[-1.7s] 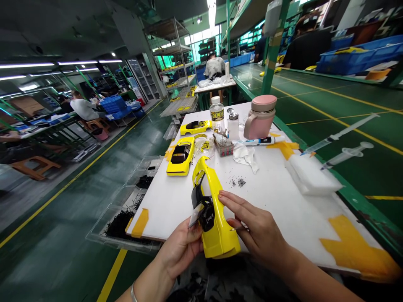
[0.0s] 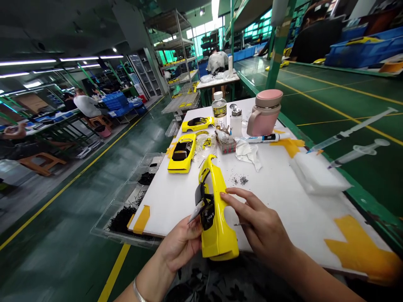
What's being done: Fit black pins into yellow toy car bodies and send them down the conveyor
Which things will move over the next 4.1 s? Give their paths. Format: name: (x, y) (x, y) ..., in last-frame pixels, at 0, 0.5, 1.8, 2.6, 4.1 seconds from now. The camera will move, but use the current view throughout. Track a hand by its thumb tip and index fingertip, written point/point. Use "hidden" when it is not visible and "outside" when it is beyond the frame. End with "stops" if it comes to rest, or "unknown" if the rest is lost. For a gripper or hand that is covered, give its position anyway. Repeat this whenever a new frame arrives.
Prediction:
metal tweezers: (241, 224) (241, 221) (299, 188) (293, 197) (283, 180)
left hand: (207, 227)/(212, 211) (205, 228)/(207, 216) (203, 221)/(205, 207) (193, 208)/(192, 196) (191, 185)/(190, 181)
right hand: (246, 213)/(221, 194) (240, 216)/(219, 198) (277, 189)/(270, 185) (273, 187)/(266, 193) (259, 182)/(261, 185)

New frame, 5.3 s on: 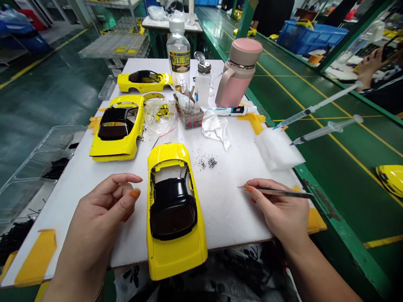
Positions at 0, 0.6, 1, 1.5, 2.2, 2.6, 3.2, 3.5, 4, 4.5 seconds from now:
metal tweezers: (277, 192) (277, 193) (265, 187) (201, 159) (201, 159) (225, 148) (217, 213) (208, 217) (201, 215) (202, 218)
left hand: (143, 186)/(138, 180) (145, 187)/(140, 180) (143, 187)/(141, 180) (144, 186)/(144, 180) (143, 186)/(144, 182) (144, 186)/(144, 182) (146, 187)/(145, 186) stops
right hand: (249, 186)/(247, 186) (249, 187)/(247, 186) (235, 186)/(233, 189) (191, 184)/(192, 186) (190, 185)/(192, 186) (210, 172)/(204, 174) (217, 212)/(198, 194) (213, 216)/(194, 196) stops

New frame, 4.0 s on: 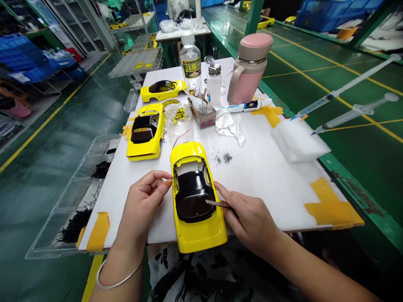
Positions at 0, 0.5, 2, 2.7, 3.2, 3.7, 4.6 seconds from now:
metal tweezers: (219, 204) (221, 206) (224, 206) (226, 204) (218, 202) (221, 206) (222, 182)
right hand: (229, 204)/(213, 184) (229, 204)/(214, 185) (232, 204)/(216, 188) (233, 204)/(216, 186) (230, 204)/(214, 187) (230, 204)/(215, 188) (222, 187)/(217, 195)

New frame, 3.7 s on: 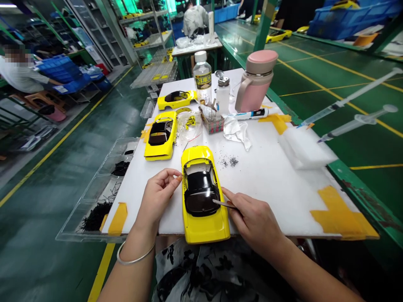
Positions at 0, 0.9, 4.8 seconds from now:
metal tweezers: (225, 205) (227, 183) hidden
right hand: (233, 203)/(220, 188) (227, 188)/(222, 195) unknown

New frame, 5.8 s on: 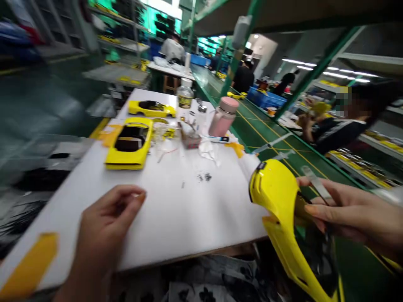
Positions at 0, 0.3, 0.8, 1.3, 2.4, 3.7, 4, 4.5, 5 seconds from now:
yellow toy car body: (316, 278) (196, 209) (186, 208) (195, 208) (193, 210) (186, 207) stops
metal tweezers: hidden (217, 173) (219, 175) (305, 176) (303, 160) (226, 196) (226, 199) (245, 192) (253, 192)
syringe with purple needle: (280, 156) (280, 156) (280, 156) (280, 156) (296, 160) (227, 207) (226, 211) (236, 195) (245, 198)

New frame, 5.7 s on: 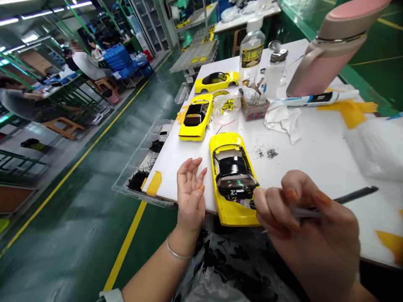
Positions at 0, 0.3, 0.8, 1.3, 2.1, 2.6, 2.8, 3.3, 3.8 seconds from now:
metal tweezers: (340, 201) (311, 201) (306, 207) (327, 205) (353, 201) (362, 186) (365, 180) (372, 167) (358, 165)
syringe with purple needle: (296, 211) (272, 207) (266, 211) (284, 207) (308, 202) (312, 186) (313, 181) (317, 168) (311, 170)
left hand: (202, 184)/(191, 161) (202, 183)/(191, 163) (204, 185)/(192, 164) (203, 185)/(192, 164) (197, 184)/(191, 165) (183, 183)/(181, 166) (185, 183)/(182, 167) (190, 180)/(185, 164) (191, 176)/(188, 161)
right hand: (308, 178)/(295, 206) (279, 181)/(274, 203) (271, 186)/(267, 208) (294, 185)/(292, 206) (323, 179)/(319, 200) unknown

